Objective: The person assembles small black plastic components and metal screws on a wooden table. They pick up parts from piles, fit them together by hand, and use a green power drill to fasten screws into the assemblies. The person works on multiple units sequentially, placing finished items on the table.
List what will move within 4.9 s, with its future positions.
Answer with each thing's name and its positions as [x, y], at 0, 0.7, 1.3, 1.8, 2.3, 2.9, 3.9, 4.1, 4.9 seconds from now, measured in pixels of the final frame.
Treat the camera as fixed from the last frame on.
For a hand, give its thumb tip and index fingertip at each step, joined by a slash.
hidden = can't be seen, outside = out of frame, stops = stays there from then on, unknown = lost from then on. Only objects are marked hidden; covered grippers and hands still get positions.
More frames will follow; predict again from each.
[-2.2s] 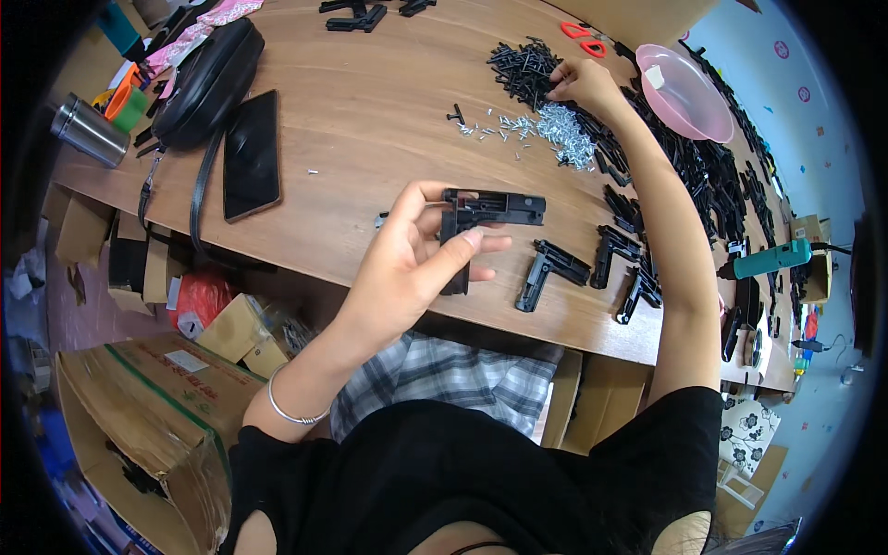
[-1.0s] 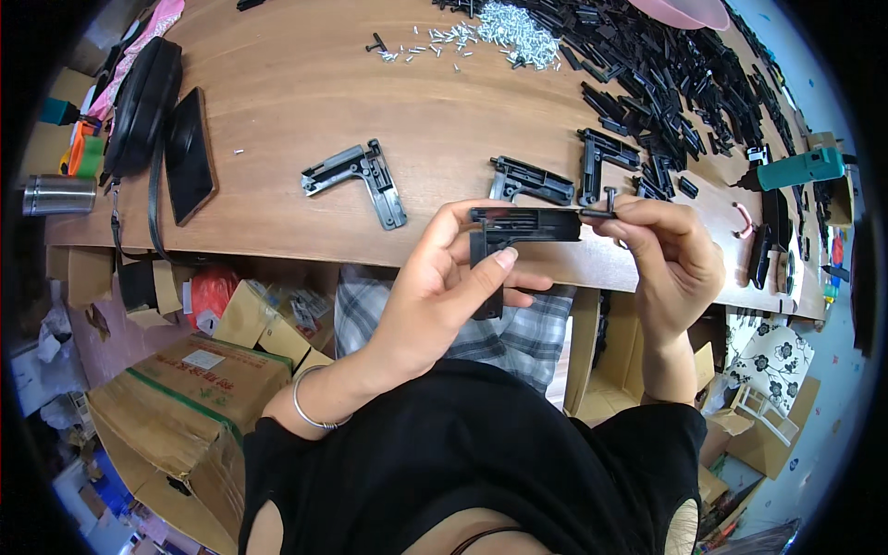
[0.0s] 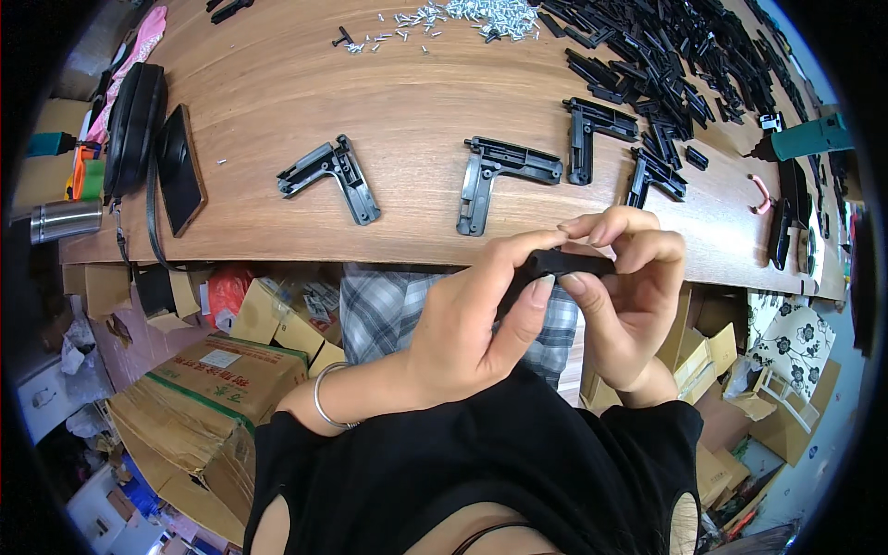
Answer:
black L-shaped plastic housing: [552, 266] [467, 122] [425, 107] stops
black L-shaped plastic housing: [336, 166] [336, 166] [336, 166] [316, 163] [451, 210] [508, 262] [338, 155] [326, 150] [346, 138]
black T-shaped plastic pin: hidden hidden hidden [457, 24] [489, 216] hidden hidden hidden hidden
left hand: [551, 290]/[549, 240] [451, 124]/[449, 102] [384, 124]/[376, 71] [320, 191]/[317, 141] [460, 238]/[450, 172] [508, 286]/[502, 228] [307, 150]/[311, 136] [301, 151]/[284, 138] [608, 228]/[626, 210]
right hand: [563, 286]/[600, 256] [565, 84]/[553, 58] outside [467, 16]/[470, 9] [503, 221]/[508, 192] [523, 289]/[571, 232] [687, 116]/[688, 106] [678, 114]/[679, 91] [657, 179]/[660, 164]

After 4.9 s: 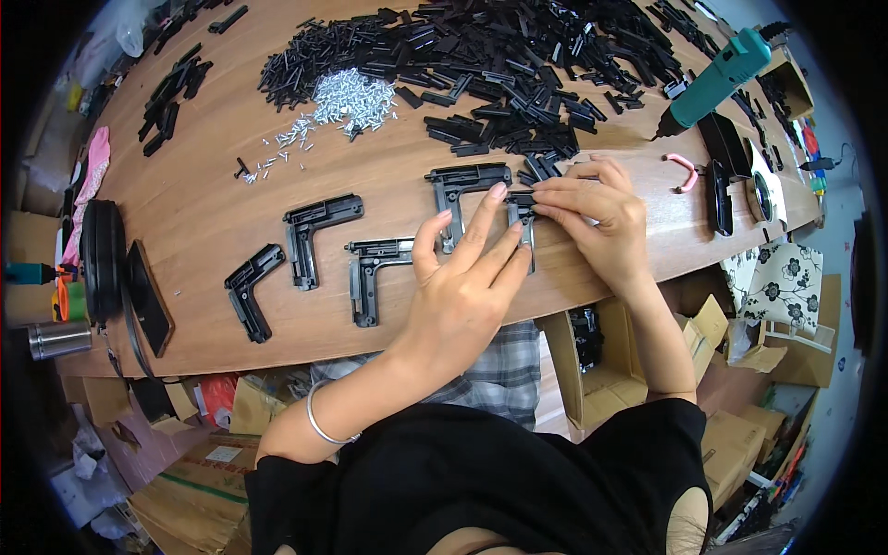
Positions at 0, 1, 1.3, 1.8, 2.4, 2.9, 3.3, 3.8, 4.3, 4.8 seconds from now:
black L-shaped plastic housing: [524, 212] [541, 204] [532, 214] [521, 220] [535, 220] [520, 247] stops
small black plastic cover plate: hidden [527, 177] [524, 182] [528, 215] hidden hidden hidden hidden hidden hidden
small black plastic cover plate: hidden hidden hidden hidden hidden [550, 111] [524, 113] [457, 167] hidden hidden
small black plastic cover plate: hidden hidden hidden hidden hidden hidden hidden [433, 89] [384, 243] [385, 245]
left hand: [507, 276]/[519, 254] [533, 304]/[546, 262] [523, 284]/[533, 251] [529, 294]/[531, 258] [532, 294]/[532, 258] [424, 132]/[430, 124] [437, 114]/[442, 104] [428, 102]/[429, 91] [373, 253]/[369, 237] [384, 274]/[353, 208]
right hand: [549, 209]/[546, 194] [553, 187]/[542, 169] [547, 189]/[541, 174] [558, 222]/[551, 205] [552, 168]/[544, 151] [557, 120]/[544, 91] [545, 132]/[535, 112] [476, 171]/[470, 158] [485, 184]/[466, 168] [421, 251]/[397, 233]

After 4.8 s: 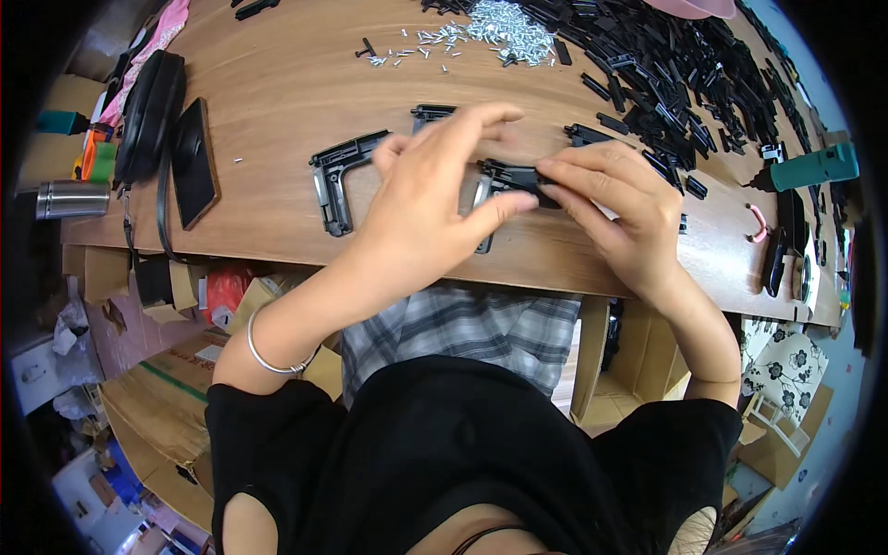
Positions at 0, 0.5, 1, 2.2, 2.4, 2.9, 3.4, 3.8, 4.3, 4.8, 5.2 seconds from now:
black L-shaped plastic housing: [337, 166] [337, 166] [337, 166] [337, 166] [337, 166] [337, 166] [337, 166] [337, 166] [337, 166] [362, 159] [365, 157]
small black plastic cover plate: hidden hidden hidden hidden hidden hidden [466, 117] [453, 132] hidden hidden hidden
left hand: [515, 204]/[512, 127] [513, 234]/[490, 162] [476, 162]/[455, 103] [417, 157]/[389, 113] [393, 153]/[365, 114] [313, 138]/[307, 114] [445, 182]/[414, 118] [452, 185]/[430, 113] [366, 173]/[333, 132] [387, 165]/[364, 124] [382, 167]/[360, 123]
right hand: [555, 196]/[547, 168] [536, 200]/[523, 176] [589, 67]/[593, 55] [576, 4]/outside [594, 6]/outside outside [501, 120]/[489, 98] [483, 144]/[468, 125] [614, 16]/[603, 3] [614, 21]/[604, 9] [602, 14]/[596, 2]

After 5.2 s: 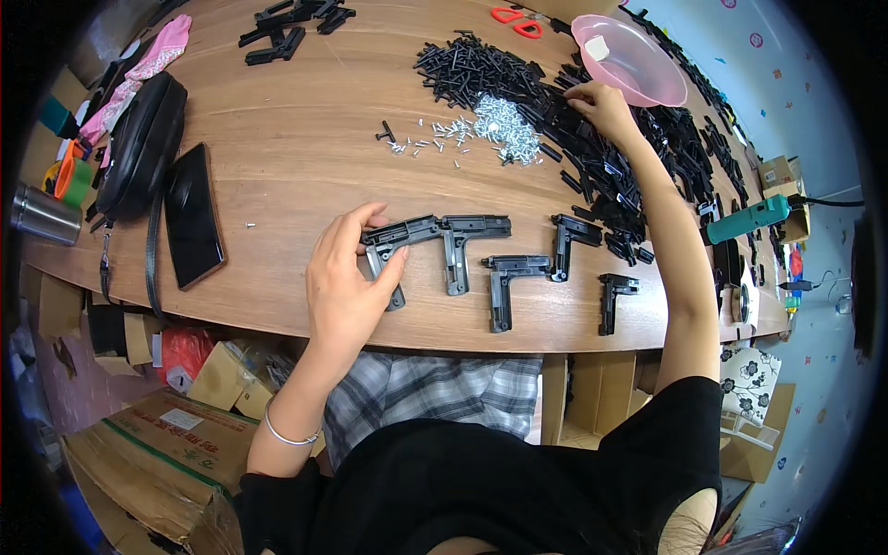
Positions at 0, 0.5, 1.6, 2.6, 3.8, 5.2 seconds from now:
green power drill: [746, 221] [746, 221] [746, 221] [746, 221] [707, 219] [640, 229]
small black plastic cover plate: hidden hidden [547, 76] [390, 229] hidden hidden
left hand: [397, 250]/[382, 207] [402, 248]/[381, 201] [404, 248]/[378, 201] [409, 248]/[367, 188] [518, 250]/[513, 239] [522, 277]/[512, 247]
right hand: [572, 104]/[567, 92] [555, 107]/[553, 95] [551, 87]/[544, 71] [425, 237]/[407, 225] [671, 200]/[682, 150] [574, 225]/[595, 181]

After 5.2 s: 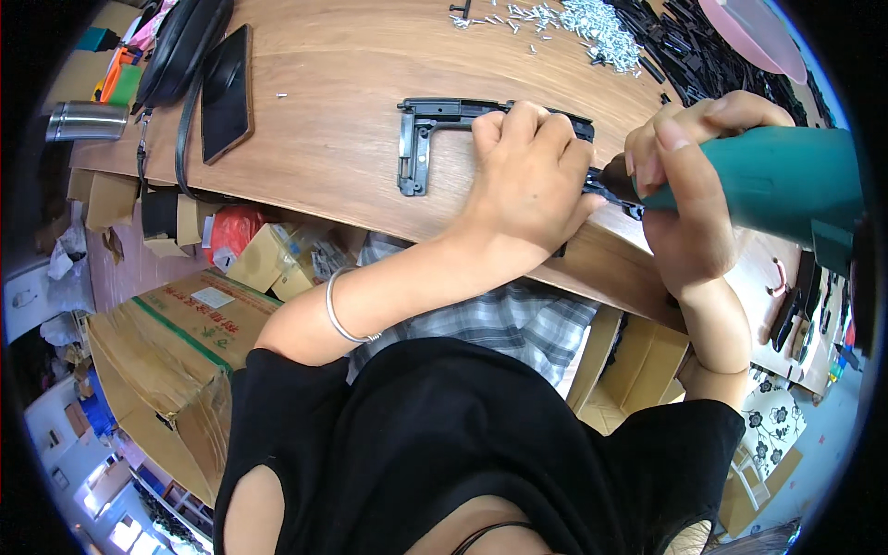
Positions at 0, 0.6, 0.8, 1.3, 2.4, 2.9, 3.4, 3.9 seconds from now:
black L-shaped plastic housing: [562, 125] [562, 125] [562, 125] [562, 125] [549, 126] [533, 128] stops
black L-shaped plastic housing: [430, 122] [430, 122] [430, 122] [430, 122] [430, 122] [430, 122] [430, 122] [460, 120]
black L-shaped plastic housing: [597, 190] [573, 188] stops
green power drill: [756, 180] [793, 152] [799, 151] [745, 75] [718, 47] [702, 7] outside outside
left hand: [595, 202]/[590, 161] [494, 23]/[479, 8] [508, 29]/[498, 15] [557, 120]/[541, 93] [554, 139]/[541, 97] [520, 52]/[509, 40] [462, 96]/[449, 74] [473, 134]/[462, 88]
right hand: [674, 134]/[708, 88] [777, 118]/[752, 84] [774, 104]/[751, 76] unknown

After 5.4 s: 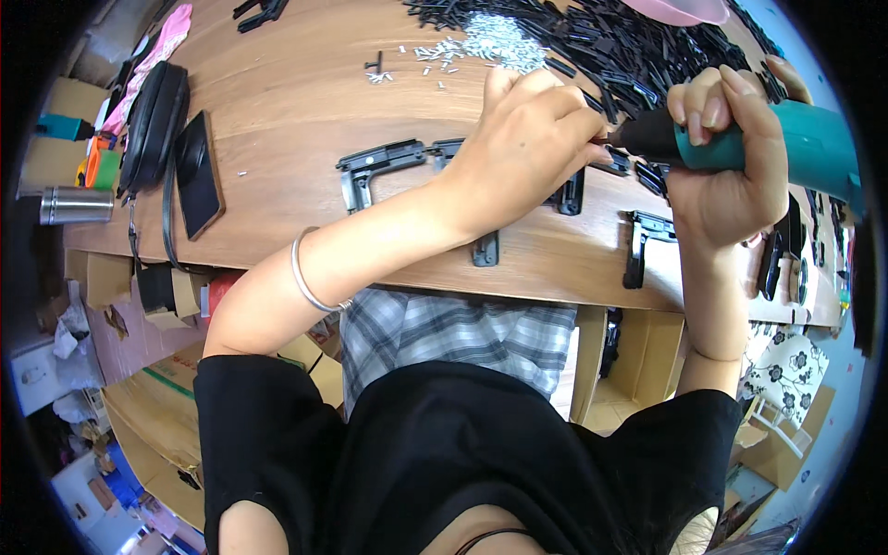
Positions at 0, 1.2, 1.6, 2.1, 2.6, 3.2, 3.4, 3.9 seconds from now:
black L-shaped plastic housing: [583, 173] [602, 164] [594, 165] stops
black L-shaped plastic housing: [644, 237] [644, 237] [644, 237] [644, 237] [644, 237] [636, 234] [633, 238] [534, 233]
green power drill: [756, 142] [717, 101] [773, 136] [790, 149] [804, 255] [778, 229] [774, 214] [790, 171]
left hand: [599, 160]/[592, 137] [595, 176]/[590, 138] [525, 68]/[510, 40] [529, 59]/[529, 56] [655, 226]/[656, 203] [644, 239]/[643, 199] [646, 238]/[646, 202] [572, 202]/[564, 170]
right hand: [743, 102]/[756, 49] [641, 91]/[659, 41] [751, 97]/[764, 72] [756, 107]/[774, 85] [783, 230]/[780, 194] [715, 190]/[735, 174] [713, 187]/[719, 185] [756, 160]/[800, 175]

